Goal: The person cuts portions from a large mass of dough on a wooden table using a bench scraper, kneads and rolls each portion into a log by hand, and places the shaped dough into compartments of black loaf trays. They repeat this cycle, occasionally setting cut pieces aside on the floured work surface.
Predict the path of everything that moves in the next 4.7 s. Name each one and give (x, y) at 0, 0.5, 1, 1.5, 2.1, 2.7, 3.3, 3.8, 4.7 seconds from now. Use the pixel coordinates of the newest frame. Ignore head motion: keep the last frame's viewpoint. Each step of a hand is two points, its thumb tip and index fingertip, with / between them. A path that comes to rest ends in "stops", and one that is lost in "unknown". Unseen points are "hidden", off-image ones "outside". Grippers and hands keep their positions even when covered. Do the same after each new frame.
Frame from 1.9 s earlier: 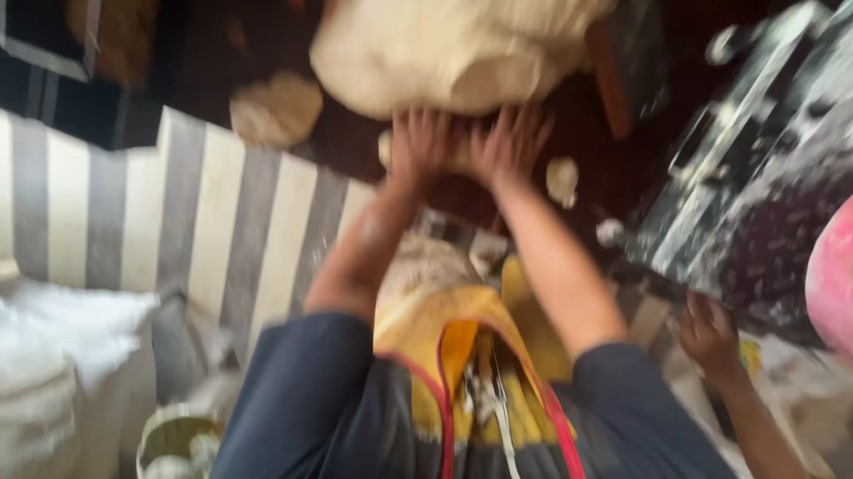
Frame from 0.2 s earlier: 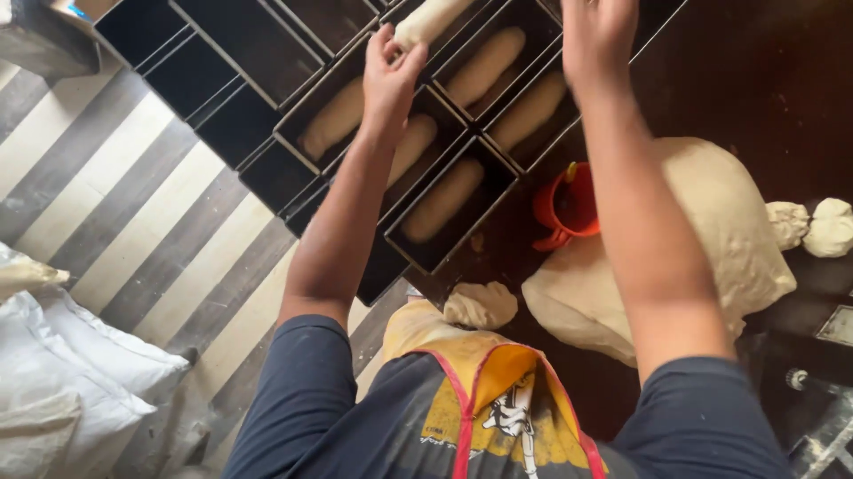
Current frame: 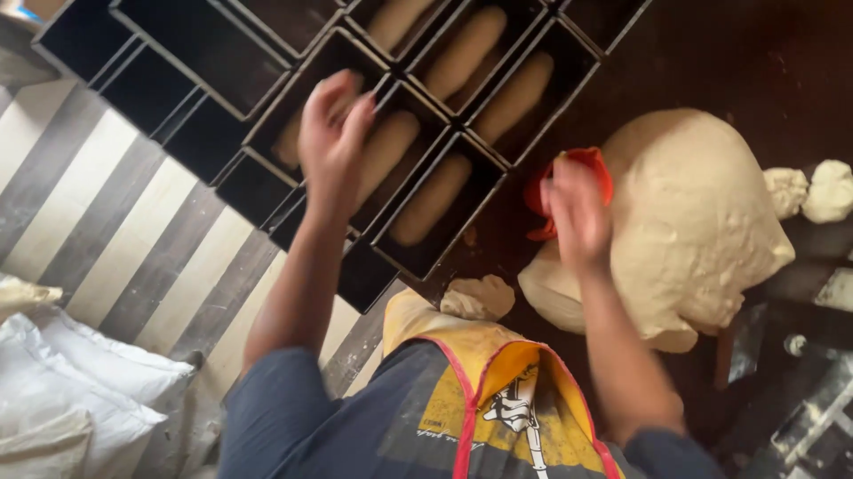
dough portion: (478, 297) (518, 248) (590, 286) (591, 332) (665, 367) (611, 333) (628, 317) (629, 330) (646, 336)
left hand: (363, 103)/(345, 79) (507, 252)/(500, 230) (595, 293)/(611, 275) (592, 305)/(598, 296) (640, 331)/(639, 317) (609, 327)/(624, 304) (622, 290)/(621, 271) (583, 276)/(587, 262) (671, 317)/(675, 294)
right hand: (556, 195)/(562, 179) (633, 327)/(631, 319) (604, 317)/(583, 300) (614, 342)/(623, 321) (708, 395)/(722, 381) (624, 345)/(639, 319) (650, 329)/(672, 319) (680, 376)/(698, 363) (639, 346)/(646, 327)

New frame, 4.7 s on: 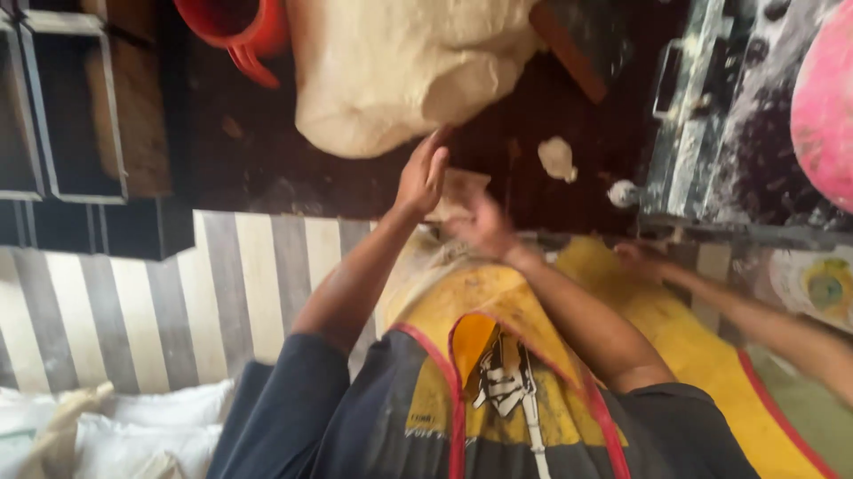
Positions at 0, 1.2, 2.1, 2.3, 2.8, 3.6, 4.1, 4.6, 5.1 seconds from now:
dough portion: (460, 194) (467, 179) (464, 201) (462, 196) (465, 204) (463, 214) (465, 230) (464, 209) (489, 220)
left hand: (458, 162)/(458, 133) (466, 231)/(461, 192) (467, 254)/(463, 204) (466, 251)/(460, 201) (456, 223)/(461, 209) (466, 201)/(465, 177) (459, 228)/(458, 203) (449, 225)/(439, 192) (438, 228)/(437, 201)
right hand: (456, 209)/(457, 185) (462, 227)/(473, 183) (456, 259)/(469, 208) (455, 253)/(471, 195) (475, 215)/(468, 204) (473, 207)/(477, 180) (473, 241)/(476, 213) (497, 213)/(502, 187) (541, 221)/(542, 209)

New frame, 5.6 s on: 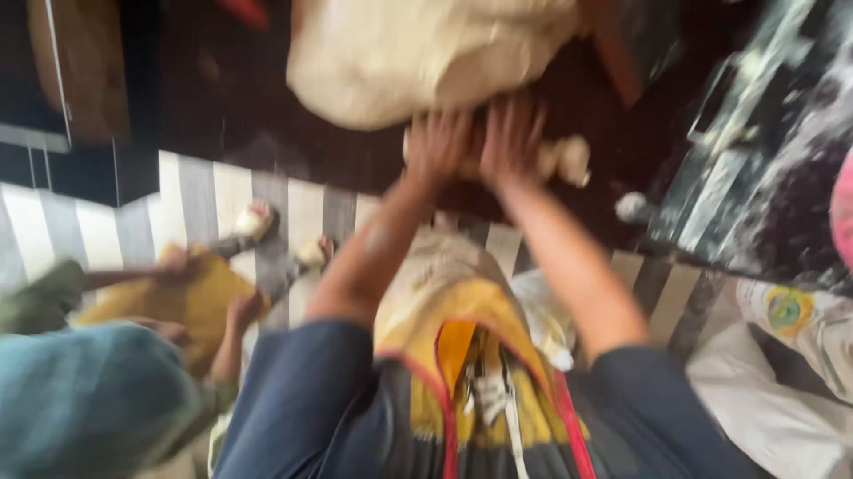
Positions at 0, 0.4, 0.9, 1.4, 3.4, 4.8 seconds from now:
dough portion: (477, 152) (469, 216) (465, 203) (485, 241) hidden hidden
large dough mass: (426, 56) (426, 56) (426, 56) (426, 56) (370, 45) outside
bench scraper with wooden handle: (633, 48) (633, 48) (633, 48) (633, 48) (633, 48) (504, 49)
left hand: (469, 143)/(466, 114) (453, 226)/(446, 192) (430, 221)/(424, 193) (450, 246)/(444, 235) outside (476, 63)/(484, 45)
right hand: (478, 140)/(493, 106) (469, 232)/(466, 204) (488, 226)/(492, 202) (522, 227)/(521, 218) (314, 113)/(313, 77) (454, 99)/(483, 82)

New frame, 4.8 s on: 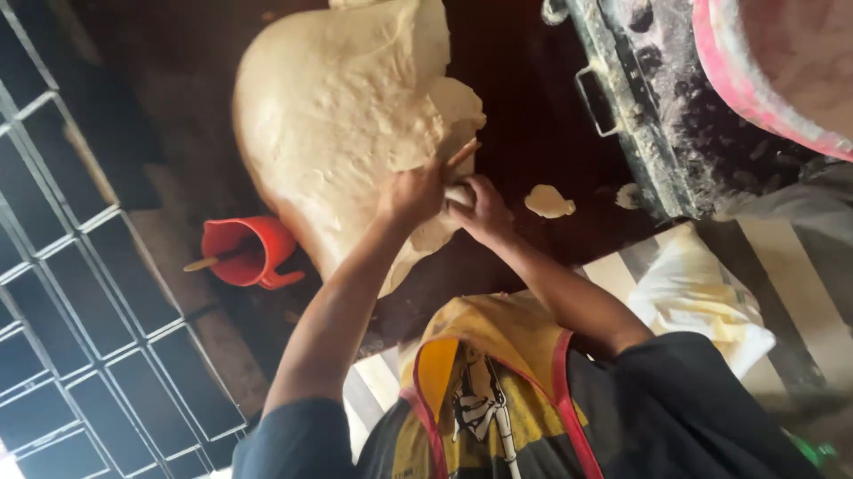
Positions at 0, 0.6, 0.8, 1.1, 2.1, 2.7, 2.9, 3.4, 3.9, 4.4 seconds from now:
bench scraper with wooden handle: (456, 149) (352, 150) (365, 180) (422, 188) (411, 174) (413, 165) (407, 188) (419, 199) (499, 193) (488, 211)
lumpy dough portion: hidden hidden hidden (422, 201) (656, 80) (659, 46) stops
small dough scrap: (548, 202) (548, 202) (548, 202) (548, 202) (548, 202) (548, 202) (532, 201) (496, 198) hidden hidden
left hand: (437, 174)/(435, 161) (359, 177)/(344, 153) (343, 195)/(327, 179) (406, 210)/(395, 189) (421, 197)/(404, 172) (414, 190)/(396, 168) (415, 207)/(407, 184) (424, 220)/(414, 212) (491, 213)/(494, 165) (475, 224)/(473, 191)
right hand: (447, 201)/(457, 177) (443, 229)/(451, 183) (414, 221)/(420, 161) (425, 212)/(426, 181) (639, 78)/(670, 42) (510, 163)/(531, 121) (479, 173)/(489, 151) (487, 213)/(498, 182) (501, 211)/(505, 198) (653, 76)/(696, 36)

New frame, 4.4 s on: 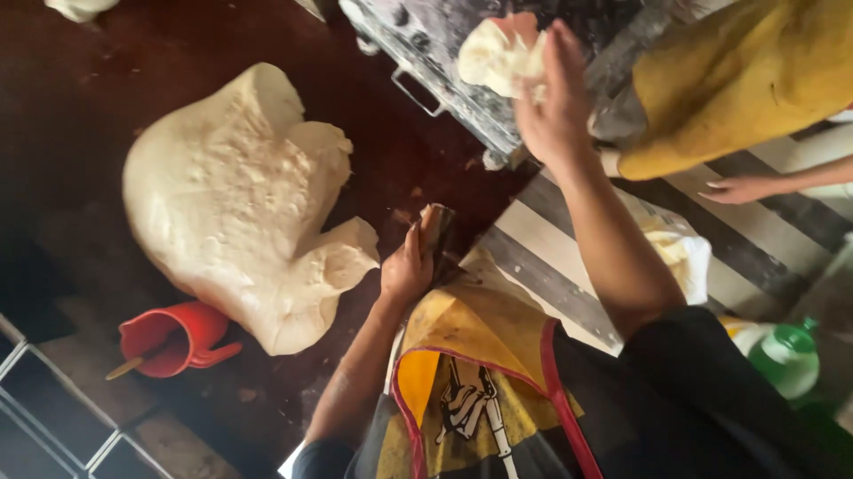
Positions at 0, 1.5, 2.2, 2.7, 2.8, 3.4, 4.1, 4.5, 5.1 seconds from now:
bench scraper with wooden handle: (436, 232) (383, 167) stops
lumpy dough portion: (498, 57) (367, 282) (334, 342) (343, 348) (368, 338) (353, 316) (364, 303) (361, 308) (367, 301)
left hand: (426, 252)/(413, 222) (399, 271)/(395, 251) (353, 334)/(348, 315) (369, 344)/(351, 319) (370, 339)/(355, 315) (331, 353)/(322, 339) (339, 336)/(330, 325) (371, 309)/(353, 295) (355, 314)/(342, 300)
right hand: (527, 80)/(550, 37) (414, 268)/(397, 243) (454, 230)/(438, 222) (401, 290)/(390, 284) (394, 295)/(384, 294) (389, 259)/(379, 252) (394, 263)/(391, 255) (374, 295)/(356, 284) (382, 266)/(371, 244)

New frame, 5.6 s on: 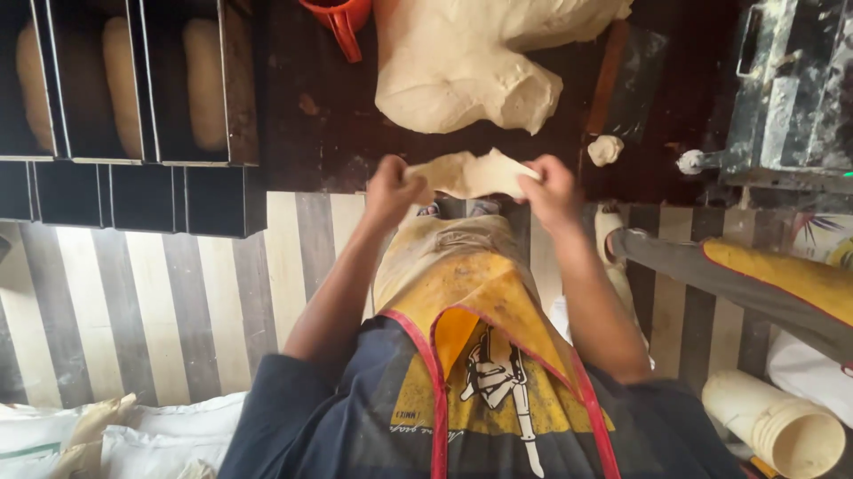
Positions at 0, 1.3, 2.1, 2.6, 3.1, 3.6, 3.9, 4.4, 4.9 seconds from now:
large dough mass: (480, 56) (480, 56) (480, 56) (480, 56) (480, 56) (480, 56) (480, 56) outside outside
lumpy dough portion: (472, 176) (487, 155) (479, 166) (483, 155) (491, 159) (513, 152) (547, 245) stops
left hand: (418, 174)/(403, 164) (460, 118)/(469, 99) (475, 150)/(478, 123) (477, 193)/(476, 153) (464, 172)/(472, 158) (458, 151)/(465, 134) (382, 104)/(355, 90) (441, 129)/(429, 100) (597, 57)/(594, 50)
right hand: (520, 176)/(529, 174) (473, 180)/(479, 166) (460, 179)/(484, 133) (471, 208)/(487, 154) (486, 169)/(487, 161) (497, 167)/(503, 151) (541, 142)/(544, 131) (541, 94)/(585, 78) outside

